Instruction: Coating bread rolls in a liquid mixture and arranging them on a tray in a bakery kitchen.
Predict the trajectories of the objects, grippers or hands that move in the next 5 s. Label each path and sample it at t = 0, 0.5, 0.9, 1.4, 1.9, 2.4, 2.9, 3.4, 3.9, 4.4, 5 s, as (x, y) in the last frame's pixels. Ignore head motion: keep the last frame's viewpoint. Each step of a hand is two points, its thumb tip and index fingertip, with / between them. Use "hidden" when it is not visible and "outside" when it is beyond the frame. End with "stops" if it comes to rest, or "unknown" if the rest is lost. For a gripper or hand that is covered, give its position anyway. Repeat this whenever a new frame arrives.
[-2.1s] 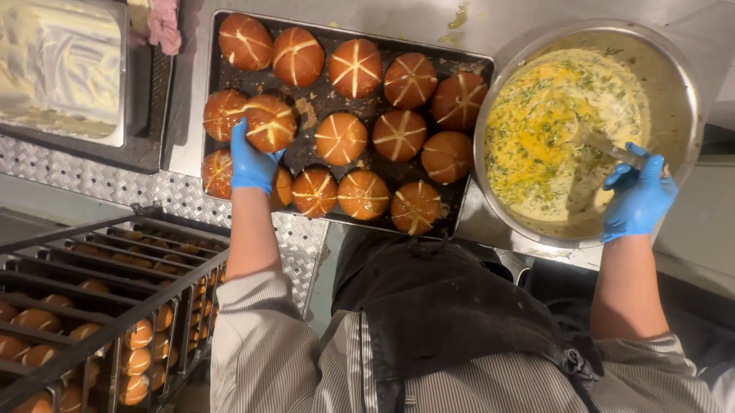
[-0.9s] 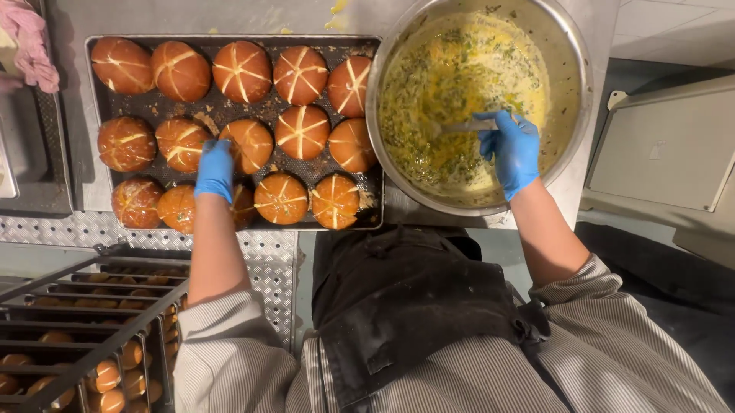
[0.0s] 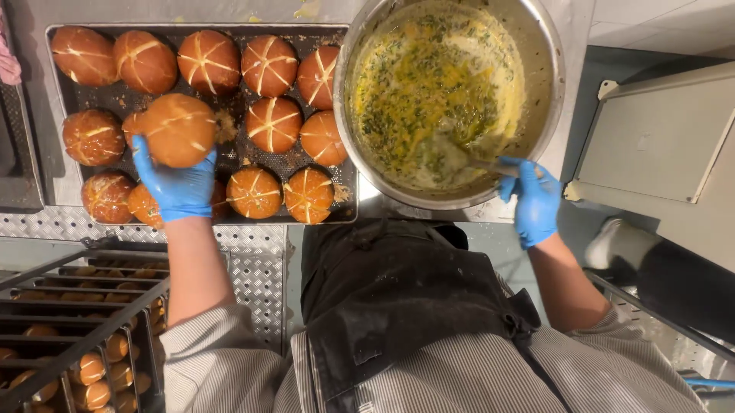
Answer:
metal spoon: (477, 163) (518, 129) (506, 142) (529, 150) (532, 147) (529, 139) (500, 117) (470, 109) (463, 94) (480, 132) (529, 133)
scored bread roll: (179, 130) (279, 107) (402, 119) (415, 123) (393, 128) (336, 124) (189, 127) (218, 124) (208, 138) stops
scored bread roll: (273, 124) (273, 124) (273, 124) (273, 124) (273, 124) (273, 124) (273, 124) (273, 124) (273, 124) (287, 127) (264, 144)
left hand: (140, 135)/(164, 110) (231, 121)/(272, 78) (400, 129)/(396, 76) (409, 143)/(417, 100) (401, 155)/(392, 108) (326, 130)/(335, 105) (142, 115)/(187, 95) (190, 122)/(205, 118) (267, 127)/(244, 113) (271, 120)/(273, 115) (215, 153)/(249, 103)
right hand: (524, 162)/(502, 161) (548, 153)/(536, 142) (547, 165)/(532, 159) (569, 157)/(555, 154) (572, 147)/(557, 147) (577, 139)/(562, 139) (542, 118)/(527, 117) (521, 108)/(503, 105) (499, 114)/(485, 108) (529, 136)/(512, 133) (584, 140)/(568, 139)

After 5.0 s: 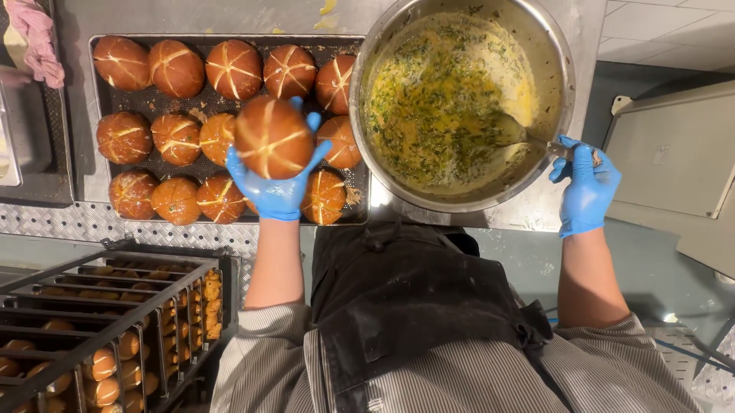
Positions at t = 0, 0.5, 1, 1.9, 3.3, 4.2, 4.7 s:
metal spoon: (531, 140) (533, 143) (535, 145) (532, 133) (440, 129) (482, 171) (537, 146)
scored bread roll: (273, 137) (419, 114) (427, 141) (421, 139) (280, 127) stops
scored bread roll: (340, 141) (340, 141) (340, 141) (340, 141) (340, 141) (349, 138) (323, 145)
left hand: (229, 147)/(262, 104) (431, 119)/(425, 77) (415, 160)/(451, 123) (419, 169)/(425, 117) (292, 134)/(303, 129) (345, 140)/(338, 128) (285, 158)/(316, 126)
right hand: (584, 146)/(568, 146) (583, 150)/(567, 147) (584, 154)/(567, 151) (583, 136)/(566, 132) (478, 123)/(464, 122) (524, 170)/(507, 169) (591, 162)/(576, 162)

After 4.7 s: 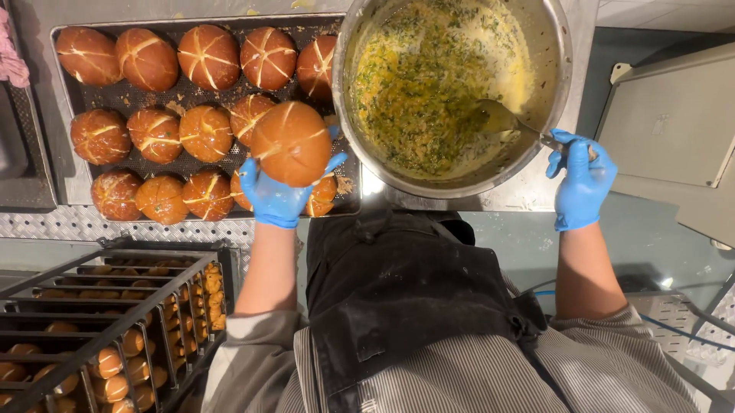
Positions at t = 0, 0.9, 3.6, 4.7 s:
metal spoon: (523, 127) (537, 127) (539, 75) (460, 109)
scored bread roll: (291, 142) (443, 133) (301, 151) (301, 151)
scored bread roll: (88, 55) (88, 55) (124, 55) (78, 115)
left hand: (254, 158)/(287, 119) (436, 145)/(450, 108) (105, 74)/(107, 74) (35, 138)/(58, 95)
right hand: (579, 142)/(563, 143) (591, 142)/(572, 139) (578, 75)/(564, 70) (489, 113)/(479, 117)

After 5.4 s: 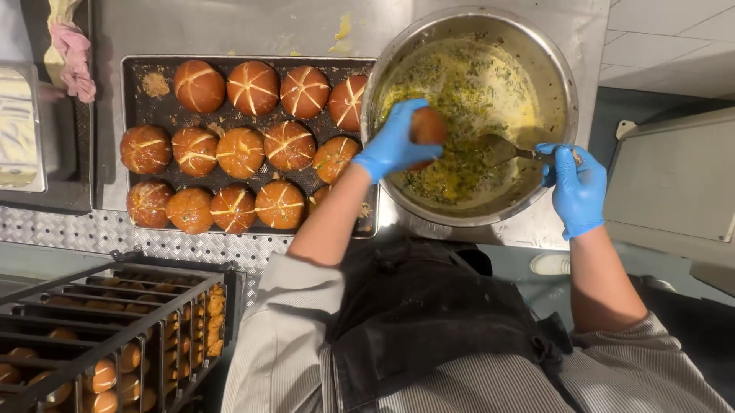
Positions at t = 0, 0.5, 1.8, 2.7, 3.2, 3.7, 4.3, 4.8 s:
metal spoon: (517, 153) (509, 147) (501, 142) (534, 155) (531, 158) (545, 139) (481, 116) (525, 146)
scored bread roll: (425, 132) (405, 124) (409, 146) (362, 102) (134, 86) (148, 80) stops
scored bread roll: (199, 86) (199, 86) (199, 86) (199, 86) (199, 86) (199, 86) (219, 69) (202, 62)
left hand: (438, 153)/(425, 100) (413, 145)/(412, 128) (404, 169)/(412, 124) (359, 124)/(366, 93) (102, 85)/(121, 69) (163, 82)/(157, 78) (194, 76)/(212, 72) (178, 74)/(192, 58)
right hand: (561, 146)/(543, 148) (556, 139)/(540, 141) (547, 131)/(534, 134) (565, 151)/(550, 153) (572, 162)/(556, 164) (592, 169)/(579, 162) (516, 123)/(500, 117) (560, 172)/(545, 171)

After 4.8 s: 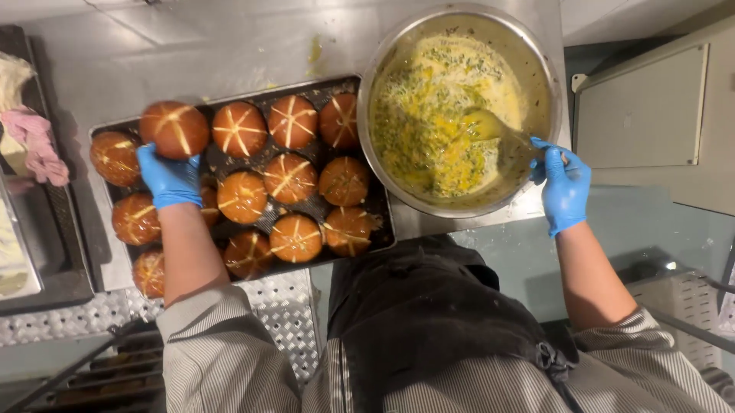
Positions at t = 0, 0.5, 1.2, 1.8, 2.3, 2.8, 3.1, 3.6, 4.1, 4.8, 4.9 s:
metal spoon: (509, 134) (477, 161) (537, 139) (539, 139) (529, 134) (525, 134) (527, 135) (532, 127) (537, 128) (471, 142) (489, 138)
scored bread roll: (175, 128) (311, 170) (428, 153) (426, 156) (420, 156) (423, 154) (398, 142) (186, 148) (180, 148) stops
scored bread roll: (239, 130) (239, 130) (239, 130) (239, 130) (239, 130) (239, 130) (239, 130) (239, 130) (239, 130) (259, 120) (253, 122)
left hand: (152, 143)/(161, 123) (261, 195)/(269, 153) (440, 178)/(432, 125) (419, 173)/(429, 137) (421, 182)/(424, 132) (429, 178)/(426, 129) (374, 152)/(381, 126) (155, 162)/(174, 133) (164, 145)/(145, 141) (236, 121)/(241, 113) (227, 122)/(231, 112)
right hand: (549, 152)/(534, 154) (526, 171)/(509, 169) (585, 143)/(569, 141) (583, 143)/(567, 141) (571, 133)/(554, 129) (569, 132)/(554, 130) (572, 139)/(557, 137) (574, 131)/(561, 137) (577, 128)/(566, 137) (507, 145)/(493, 147) (535, 143)/(518, 146)

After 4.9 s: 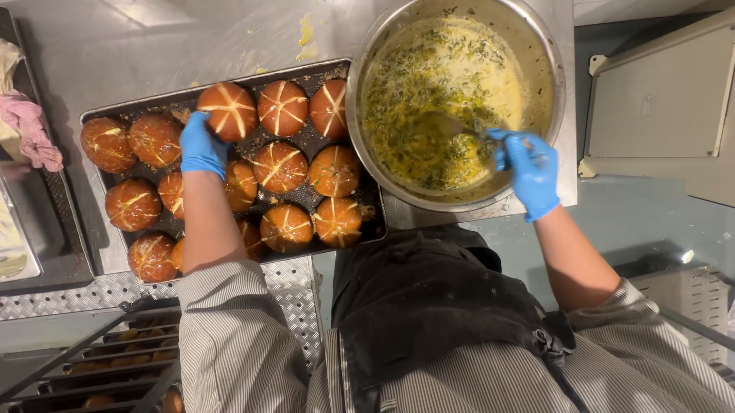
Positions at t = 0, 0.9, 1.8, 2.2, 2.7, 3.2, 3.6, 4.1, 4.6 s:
metal spoon: (466, 131) (521, 123) (514, 128) (514, 123) (513, 115) (535, 119) (515, 126) (459, 132) (533, 128)
scored bread roll: (226, 111) (399, 149) (425, 153) (396, 156) (319, 137) (197, 108) (211, 111) stops
left hand: (205, 110)/(212, 100) (366, 143)/(384, 116) (422, 174)/(422, 130) (412, 173)/(384, 129) (294, 147)/(312, 119) (170, 107)/(190, 89) (197, 122)/(205, 106) (272, 103)/(275, 103) (256, 122)/(254, 97)
right hand: (511, 137)/(496, 139) (576, 124)/(562, 127) (562, 125)/(546, 126) (561, 115)/(546, 116) (568, 108)/(556, 111) (575, 111)/(561, 117) (549, 118)/(533, 118) (505, 131)/(488, 133) (590, 134)/(575, 135)

